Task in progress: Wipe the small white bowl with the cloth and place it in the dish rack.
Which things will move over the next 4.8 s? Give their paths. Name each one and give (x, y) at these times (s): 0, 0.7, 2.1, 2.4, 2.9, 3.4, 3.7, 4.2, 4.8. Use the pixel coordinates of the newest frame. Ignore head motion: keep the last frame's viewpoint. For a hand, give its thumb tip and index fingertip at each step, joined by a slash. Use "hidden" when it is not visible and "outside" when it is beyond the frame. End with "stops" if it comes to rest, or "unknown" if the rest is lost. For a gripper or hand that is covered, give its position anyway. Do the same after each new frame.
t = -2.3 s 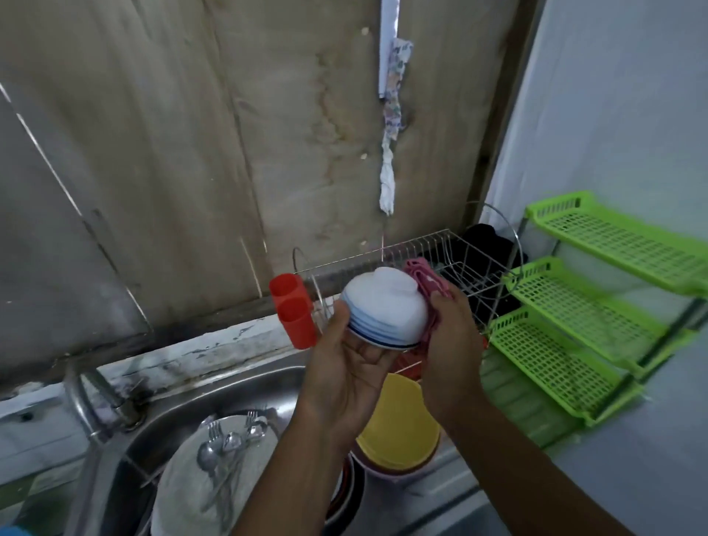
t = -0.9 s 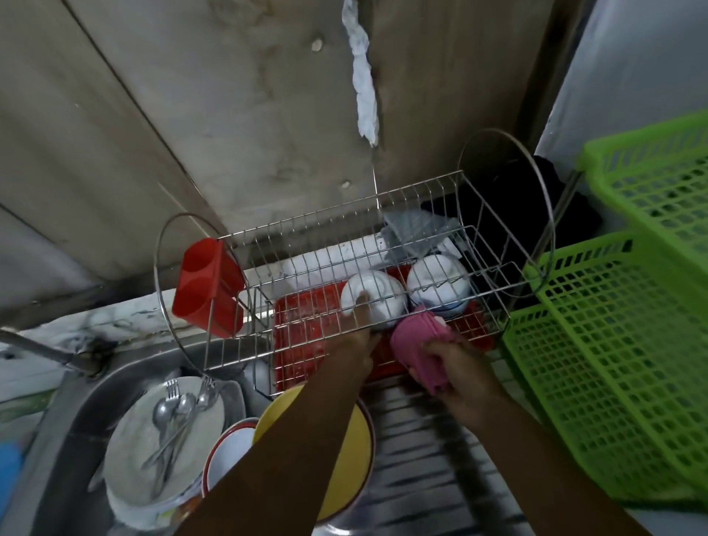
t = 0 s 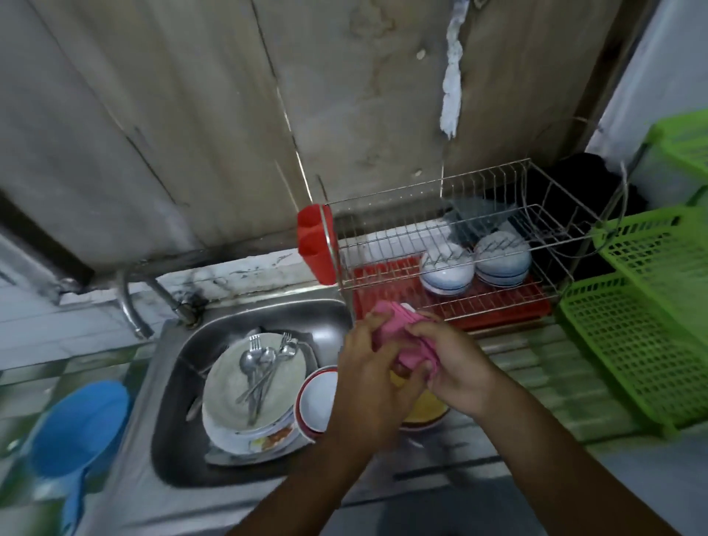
pink cloth: (405, 335) (277, 374) (307, 332) (306, 331) (283, 320) (255, 318) (235, 320) (234, 332) (237, 314)
small white bowl with blue stripes: (320, 401) (320, 401) (326, 395) (328, 397) (225, 345) (222, 331) (224, 317) (231, 312) (228, 290)
left hand: (424, 366)/(415, 348) (281, 396)/(264, 367) (338, 391)/(313, 383) (333, 423)/(314, 383) (245, 363)/(214, 346) (195, 311)/(233, 316) (199, 291)/(248, 301) (205, 290)/(244, 296) (190, 252)/(239, 268)
right hand: (403, 331)/(386, 314) (272, 379)/(269, 353) (304, 337)/(304, 310) (304, 337)/(303, 309) (279, 319)/(282, 308) (261, 331)/(245, 299) (269, 336)/(226, 320) (249, 345)/(221, 319) (234, 323)/(221, 309)

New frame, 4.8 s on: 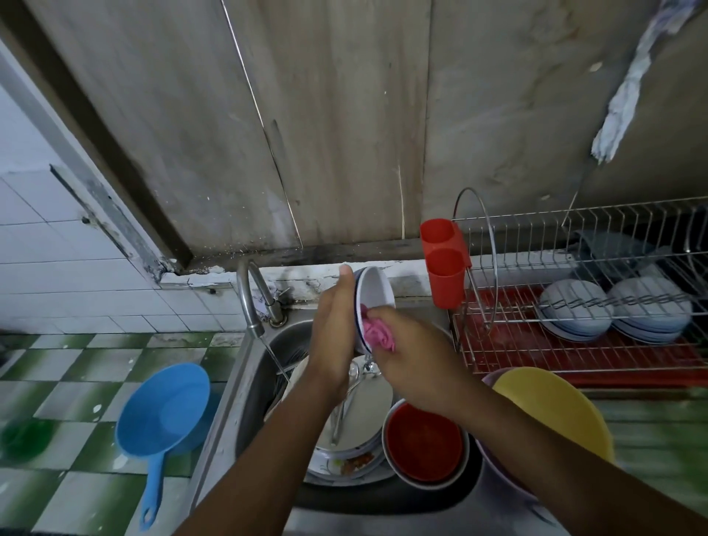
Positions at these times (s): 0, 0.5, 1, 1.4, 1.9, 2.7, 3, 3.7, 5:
pink cloth: (376, 332) (414, 302) (438, 320) (415, 332) (441, 317) (437, 312) (436, 306) (449, 311) (381, 279)
small white bowl with blue stripes: (373, 304) (375, 301) (394, 317) (391, 321) (394, 320) (392, 313) (396, 301) (396, 310) (342, 281)
left hand: (348, 258)/(377, 280) (380, 278)/(373, 275) (410, 320)/(387, 287) (381, 275)/(404, 301) (407, 320)/(382, 290) (403, 297)/(378, 272) (377, 282)/(363, 254) (415, 311)/(379, 272) (331, 272)/(349, 270)
right hand: (373, 341)/(358, 322) (401, 310)/(387, 296) (403, 300)/(395, 300) (400, 343)/(387, 317) (402, 309)/(396, 300) (416, 315)/(409, 301) (400, 301)/(403, 281) (423, 296)/(411, 290) (386, 316)/(386, 254)

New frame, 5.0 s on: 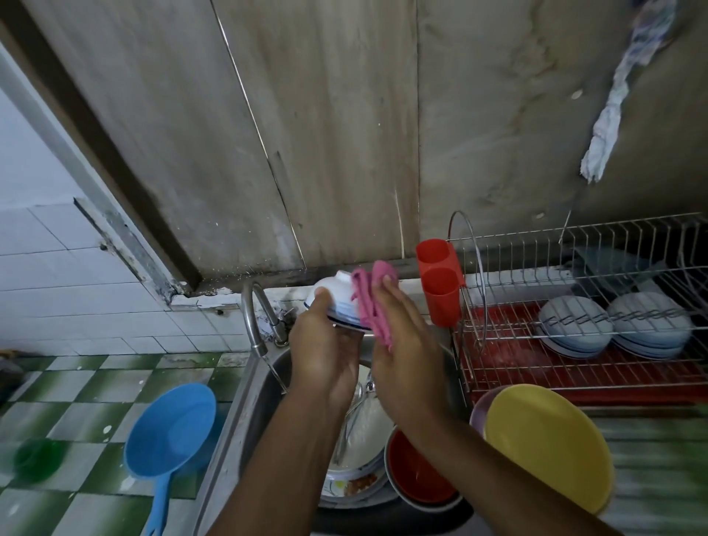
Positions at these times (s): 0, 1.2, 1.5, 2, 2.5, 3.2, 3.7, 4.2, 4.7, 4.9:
pink cloth: (375, 298) (359, 294) (344, 285) (380, 281) (377, 284) (336, 291) (321, 339) (590, 353) (706, 340) (701, 321)
small white bowl with blue stripes: (340, 301) (376, 339) (341, 309) (347, 301) (342, 288) (355, 347) (297, 332) (501, 342) (641, 273) (576, 256)
left hand: (328, 292)/(347, 290) (375, 320)/(378, 313) (319, 276)/(369, 277) (330, 278)/(342, 286) (325, 276)/(344, 272) (315, 319)/(346, 313) (278, 327)/(330, 313) (460, 319)/(486, 312) (694, 332)/(667, 313) (598, 294)/(594, 282)
right hand: (381, 333)/(379, 275) (378, 304)/(348, 280) (357, 322)/(328, 274) (402, 301)/(370, 256) (391, 321)/(384, 257) (350, 285)/(329, 289) (332, 394)/(303, 331) (574, 376)/(559, 312) outside/(695, 335) outside

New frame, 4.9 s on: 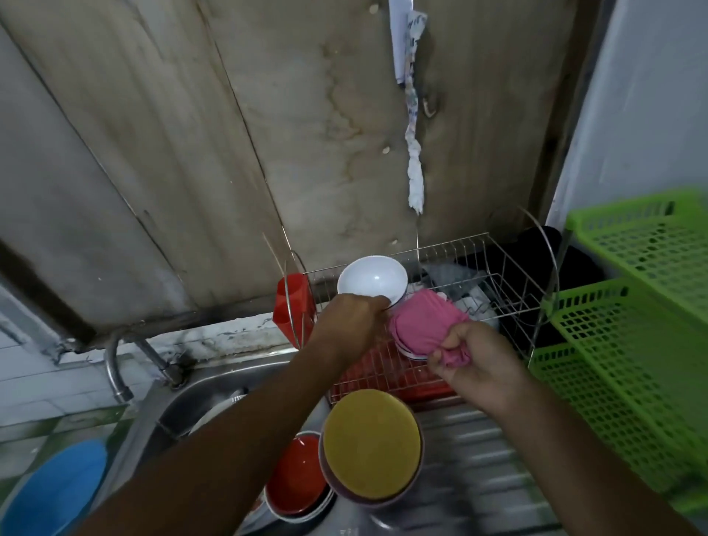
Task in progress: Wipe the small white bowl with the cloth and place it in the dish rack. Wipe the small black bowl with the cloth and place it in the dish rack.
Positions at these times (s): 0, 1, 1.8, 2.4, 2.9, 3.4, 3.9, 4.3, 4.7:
pink cloth: (427, 325) (361, 351) (274, 408) (286, 396) (274, 395) (258, 375) (230, 370) (185, 373) (187, 381)
small white bowl with blue stripes: (373, 282) (357, 305) stops
small black bowl with red inside: (297, 475) (297, 475) (297, 475) (302, 464) (294, 469) (225, 398) (192, 382) (180, 380) (169, 358)
left hand: (381, 311)/(386, 301) (296, 353)/(309, 348) (277, 485)/(259, 482) (302, 466)/(296, 458) (303, 475)/(274, 453) (221, 430)/(209, 388) (181, 390)/(173, 362) (159, 358)/(162, 345) (143, 347)/(147, 333)
right hand: (440, 348)/(440, 328) (365, 373)/(359, 351) (269, 425)/(274, 397) (281, 411)/(288, 384) (269, 411)/(272, 388) (252, 390)/(263, 360) (230, 391)/(229, 354) (186, 392)/(175, 375) (205, 411)/(181, 389)

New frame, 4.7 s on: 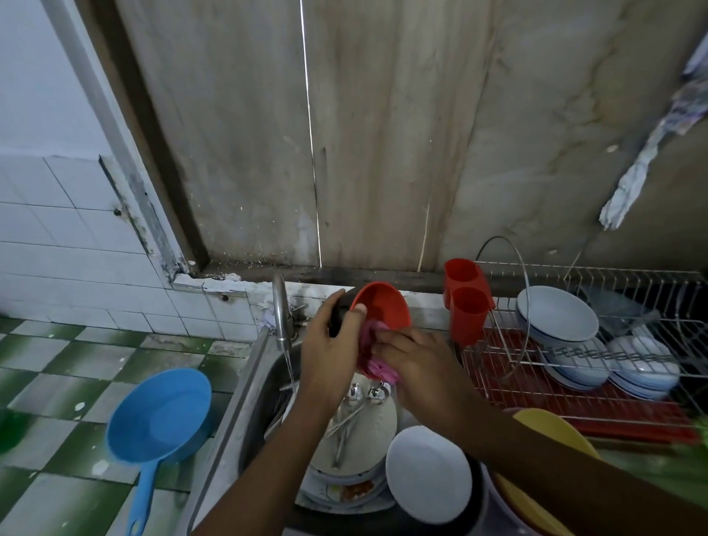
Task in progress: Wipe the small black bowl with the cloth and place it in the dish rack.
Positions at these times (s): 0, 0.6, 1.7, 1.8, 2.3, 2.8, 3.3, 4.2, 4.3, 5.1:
pink cloth: (376, 349) (420, 335) (471, 331) (465, 329) (442, 322) (429, 329) (480, 347) (478, 343) (467, 339) (429, 289)
small black bowl with red inside: (372, 320) (407, 318) (415, 331) (416, 327) (399, 315) (393, 312) (421, 339) (413, 330) (407, 321) (378, 290)
left hand: (359, 303)/(353, 287) (390, 286)/(377, 265) (436, 335)/(407, 289) (427, 317)/(403, 285) (415, 277)/(397, 271) (379, 258)/(423, 306) (448, 345)/(414, 285) (437, 353)/(397, 277) (412, 329)/(372, 289) (370, 277)/(385, 271)
right hand: (393, 388)/(372, 357) (407, 338)/(403, 328) (433, 299)/(407, 299) (426, 313)/(410, 297) (410, 285)/(395, 303) (394, 350)/(392, 322) (439, 291)/(411, 300) (446, 287)/(413, 295) (441, 286)/(416, 289) (416, 307)/(416, 264)

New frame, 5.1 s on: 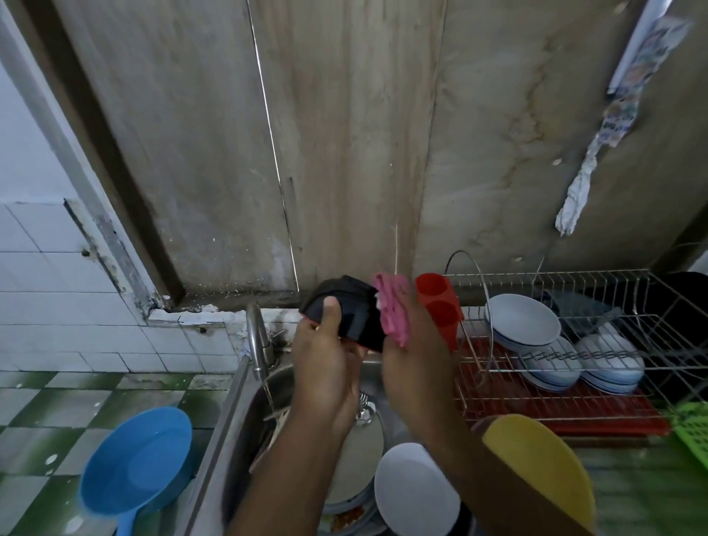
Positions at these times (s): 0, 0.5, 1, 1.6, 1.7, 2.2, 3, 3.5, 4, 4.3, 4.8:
pink cloth: (392, 308) (379, 292) (414, 301) (364, 297) (354, 294) (386, 288) (373, 297) (371, 282) (424, 234) (577, 277) (705, 399)
small black bowl with red inside: (345, 313) (341, 304) (373, 332) (375, 346) (376, 342) (355, 311) (332, 286) (401, 340) (385, 247) (534, 252) (688, 327)
left hand: (335, 301)/(350, 294) (331, 290)/(345, 291) (363, 314)/(369, 302) (377, 339)/(377, 329) (373, 320)/(382, 318) (325, 292)/(359, 293) (306, 276)/(339, 269) (357, 306)/(392, 305) (362, 243)/(400, 234) (571, 256)/(557, 295) outside/(697, 385)
right hand: (382, 327)/(377, 286) (390, 315)/(387, 262) (423, 327)/(389, 314) (390, 305)/(346, 290) (372, 302)/(338, 291) (395, 308)/(371, 270) (367, 338)/(377, 269) (404, 278)/(358, 285) (436, 278)/(412, 232) (560, 313)/(531, 255) outside/(670, 335)

